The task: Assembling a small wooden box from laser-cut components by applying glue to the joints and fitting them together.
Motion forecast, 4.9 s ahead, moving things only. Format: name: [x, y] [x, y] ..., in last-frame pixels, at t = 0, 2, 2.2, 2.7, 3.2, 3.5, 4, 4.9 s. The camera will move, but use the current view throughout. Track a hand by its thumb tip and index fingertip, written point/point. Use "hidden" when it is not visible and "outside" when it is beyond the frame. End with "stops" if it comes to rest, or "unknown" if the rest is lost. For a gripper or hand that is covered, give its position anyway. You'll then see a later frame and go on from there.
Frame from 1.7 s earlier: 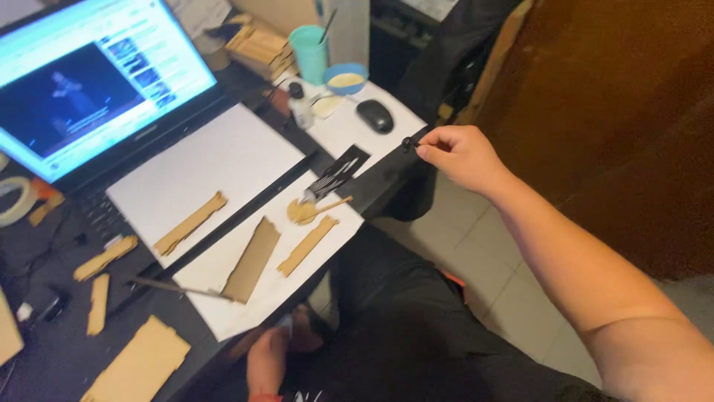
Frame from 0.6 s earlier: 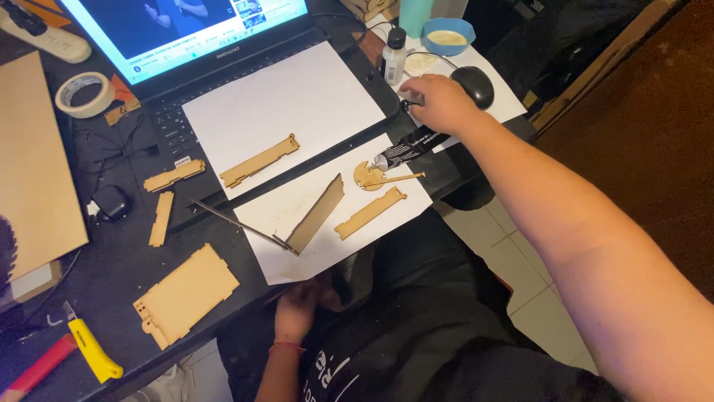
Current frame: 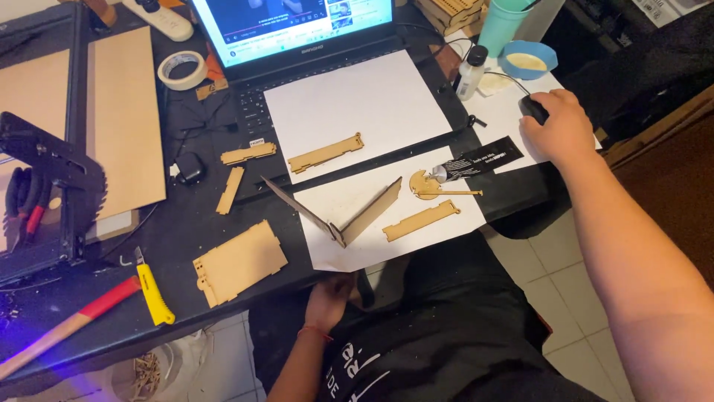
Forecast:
black computer mouse: [538, 111] [551, 123] stops
left hand: [350, 282]/[356, 287] [398, 287]/[407, 282] [362, 316]/[369, 306] [373, 305]/[369, 315] [438, 258]/[436, 239] [429, 237]/[425, 232] [450, 243]/[436, 208] [457, 243]/[436, 195]
right hand: [527, 120]/[533, 97] [496, 317]/[486, 289] [508, 292]/[504, 264] [498, 243]/[491, 238] [460, 194]/[455, 184] [457, 195]/[457, 193] [457, 189]/[457, 190] [462, 184]/[453, 177]

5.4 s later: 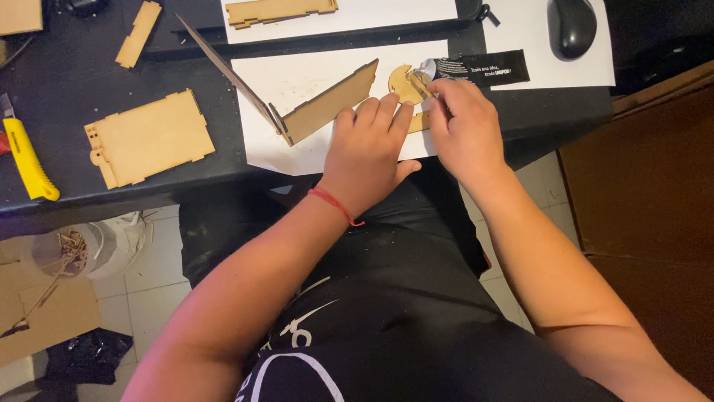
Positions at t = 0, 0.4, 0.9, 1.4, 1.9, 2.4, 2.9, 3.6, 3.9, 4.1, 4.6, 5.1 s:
thin wooden applicator stick: [430, 94] [436, 95] [443, 88] [446, 82] [459, 76] [480, 131] [471, 134] [476, 136] [478, 134] [494, 131] [490, 134] [466, 149]
narrow wooden side panel with loop and slot: [418, 122] [418, 122] [418, 122] [405, 136] [407, 130] [419, 155] [422, 165] [424, 172] stops
left hand: [414, 169]/[408, 105] [415, 167]/[406, 105] [399, 162]/[391, 133] [382, 147]/[373, 160] [371, 143]/[368, 155] [401, 162]/[406, 163] [402, 173]/[409, 174] [403, 180]/[410, 179] [402, 180]/[409, 181] [401, 181]/[407, 183] [397, 182]/[403, 171] [399, 182]/[406, 172]
right hand: [437, 97]/[429, 87] [439, 102]/[434, 86] [453, 92]/[439, 82] [448, 89]/[447, 83] [474, 90]/[465, 97] [491, 136]/[488, 131] [477, 139]/[474, 136] [486, 137]/[487, 137] [489, 136]/[492, 135] [495, 135]/[496, 132] [496, 138]/[494, 131] [478, 149]/[470, 145]

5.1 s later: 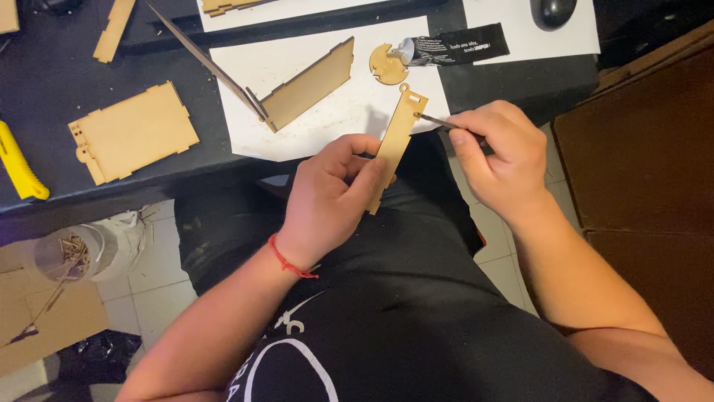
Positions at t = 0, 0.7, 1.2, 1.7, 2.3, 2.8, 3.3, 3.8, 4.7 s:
thin wooden applicator stick: [447, 124] [443, 139] [432, 141] [427, 144] [422, 149] [408, 166] [458, 149] [438, 162] [425, 171]
narrow wooden side panel with loop and slot: [395, 147] [389, 149] [388, 149] [386, 145] [385, 144] [386, 145] [153, 193] outside outside
left hand: [380, 160]/[386, 150] [375, 156]/[378, 155] [376, 159]/[379, 156] [376, 158]/[381, 156] [372, 154]/[378, 154] [374, 155]/[380, 153] [162, 232]/[158, 222] outside/[2, 192] outside
right hand: [457, 122]/[449, 119] [452, 141]/[447, 132] [442, 143]/[436, 134] [442, 145]/[431, 138] [437, 146]/[424, 148] [424, 160]/[413, 162] [466, 154]/[457, 154] [448, 167]/[438, 161] [434, 174]/[426, 169]

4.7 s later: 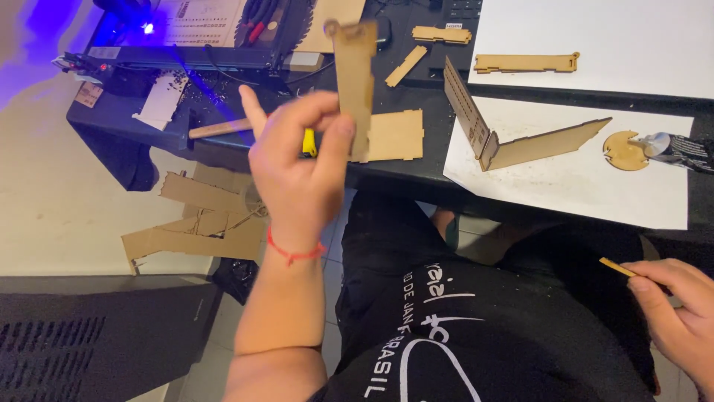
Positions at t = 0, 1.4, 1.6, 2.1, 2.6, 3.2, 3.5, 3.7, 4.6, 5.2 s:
thin wooden applicator stick: [623, 270] [615, 271] [615, 271] [622, 247] [675, 177] [649, 172] [642, 164] [637, 165] [628, 168] [631, 171]
narrow wooden side panel with loop and slot: [356, 92] [344, 93] [346, 94] [347, 94] [550, 261] [553, 269] [613, 220] [621, 205] stops
left hand: [344, 115]/[342, 112] [337, 117]/[336, 117] [338, 117]/[337, 117] [336, 117]/[336, 112] [519, 263]/[525, 259] [530, 264]/[539, 259] [589, 217]/[588, 214] [591, 207]/[591, 204] [583, 203]/[579, 208] [581, 201]/[577, 208]
right hand: [634, 277]/[623, 268] [628, 279]/[620, 269] [628, 279]/[620, 269] [647, 262]/[639, 254] [691, 189]/[677, 190] [660, 181]/[652, 182] [655, 188]/[656, 191] [650, 195]/[648, 193] [651, 188]/[640, 181] [655, 178]/[642, 179]

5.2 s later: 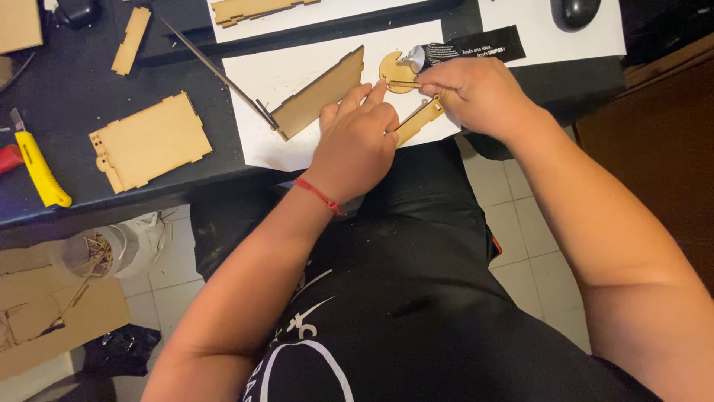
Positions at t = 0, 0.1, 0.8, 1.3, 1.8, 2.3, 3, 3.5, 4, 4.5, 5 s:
thin wooden applicator stick: [414, 85] [413, 84] [472, 43] [515, 10] [447, 143] [445, 133] [442, 156] [446, 158] [451, 138] [447, 156] [439, 165]
narrow wooden side panel with loop and slot: [412, 126] [411, 127] [417, 124] [400, 141] [399, 139] [403, 137] [400, 139] [404, 138] [409, 144] [406, 141] [408, 134]
left hand: [384, 131]/[383, 140] [385, 132]/[384, 140] [390, 135]/[390, 140] [387, 151]/[391, 159] [385, 149]/[390, 149] [388, 146]/[393, 143] [389, 151]/[390, 159] [390, 150]/[396, 154] [392, 156]/[393, 170] [392, 153]/[397, 160] [388, 146]/[395, 143]
right hand: [432, 86]/[425, 89] [429, 83]/[425, 92] [486, 35]/[469, 59] [532, 17]/[515, 41] [464, 137]/[455, 142] [458, 133]/[452, 135] [456, 160]/[457, 154] [455, 159]/[458, 151] [460, 138]/[463, 135] [461, 153]/[453, 153] [448, 158]/[441, 155]

